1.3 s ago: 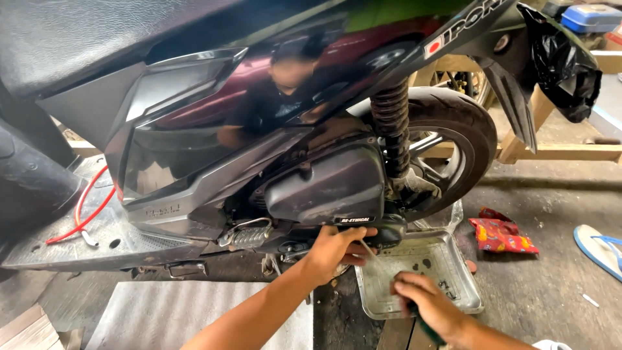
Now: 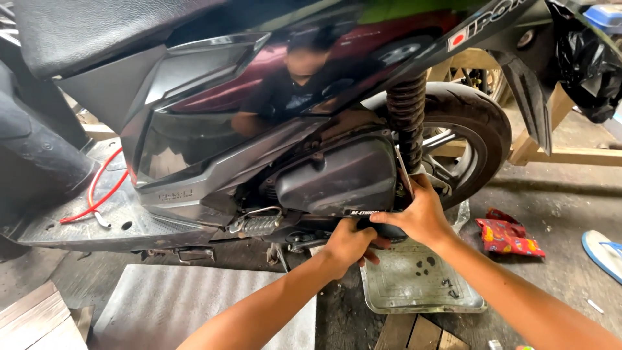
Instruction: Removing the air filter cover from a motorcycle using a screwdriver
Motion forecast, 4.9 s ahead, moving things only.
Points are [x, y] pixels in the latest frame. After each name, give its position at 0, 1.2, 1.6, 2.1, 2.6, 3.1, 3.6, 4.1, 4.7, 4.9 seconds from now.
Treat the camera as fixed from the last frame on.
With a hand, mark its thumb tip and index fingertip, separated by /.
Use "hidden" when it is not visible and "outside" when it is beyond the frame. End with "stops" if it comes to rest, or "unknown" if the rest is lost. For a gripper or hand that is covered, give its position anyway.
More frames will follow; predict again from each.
black air filter cover: [335, 181] [332, 178] [332, 177] [330, 180] [333, 183] [353, 186] [402, 216] [362, 303] [255, 317] [202, 298]
green-handled screwdriver: [412, 194] [408, 193] [410, 192] [410, 192] [416, 199] [434, 205] [492, 250] [441, 333] [320, 297] [261, 277]
left hand: [373, 235]/[376, 227] [376, 230]/[374, 221] [374, 233]/[372, 220] [373, 234]/[372, 224] [355, 242]/[343, 240] [328, 210]/[328, 154] [363, 251]/[372, 186] [325, 333]/[329, 276] outside/[209, 311] [195, 328]/[162, 300]
right hand: [361, 220]/[385, 171] [362, 214]/[387, 181] [362, 214]/[389, 180] [361, 217]/[393, 182] [370, 230]/[389, 185] [387, 231]/[402, 191] [445, 275]/[450, 239] outside/[426, 285] [311, 343]/[305, 274] [249, 300]/[250, 266]

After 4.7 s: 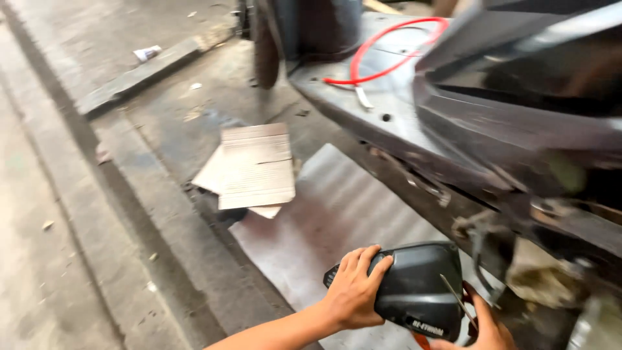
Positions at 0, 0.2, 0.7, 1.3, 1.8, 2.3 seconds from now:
black air filter cover: [408, 289] [366, 230] [353, 185] [351, 195] [339, 184] [334, 185]
green-handled screwdriver: [473, 322] [424, 253] [391, 195] [396, 204] [393, 223] [401, 242]
left hand: [383, 309]/[390, 257] [352, 252]/[343, 211] [348, 212]/[327, 181] [314, 193]/[309, 191] [341, 211]/[318, 186] [363, 217]/[355, 194]
right hand: outside/[467, 286] [400, 264]/[416, 235] [377, 201]/[386, 185] [379, 203]/[389, 184] [387, 227]/[382, 220] [398, 244]/[391, 235]

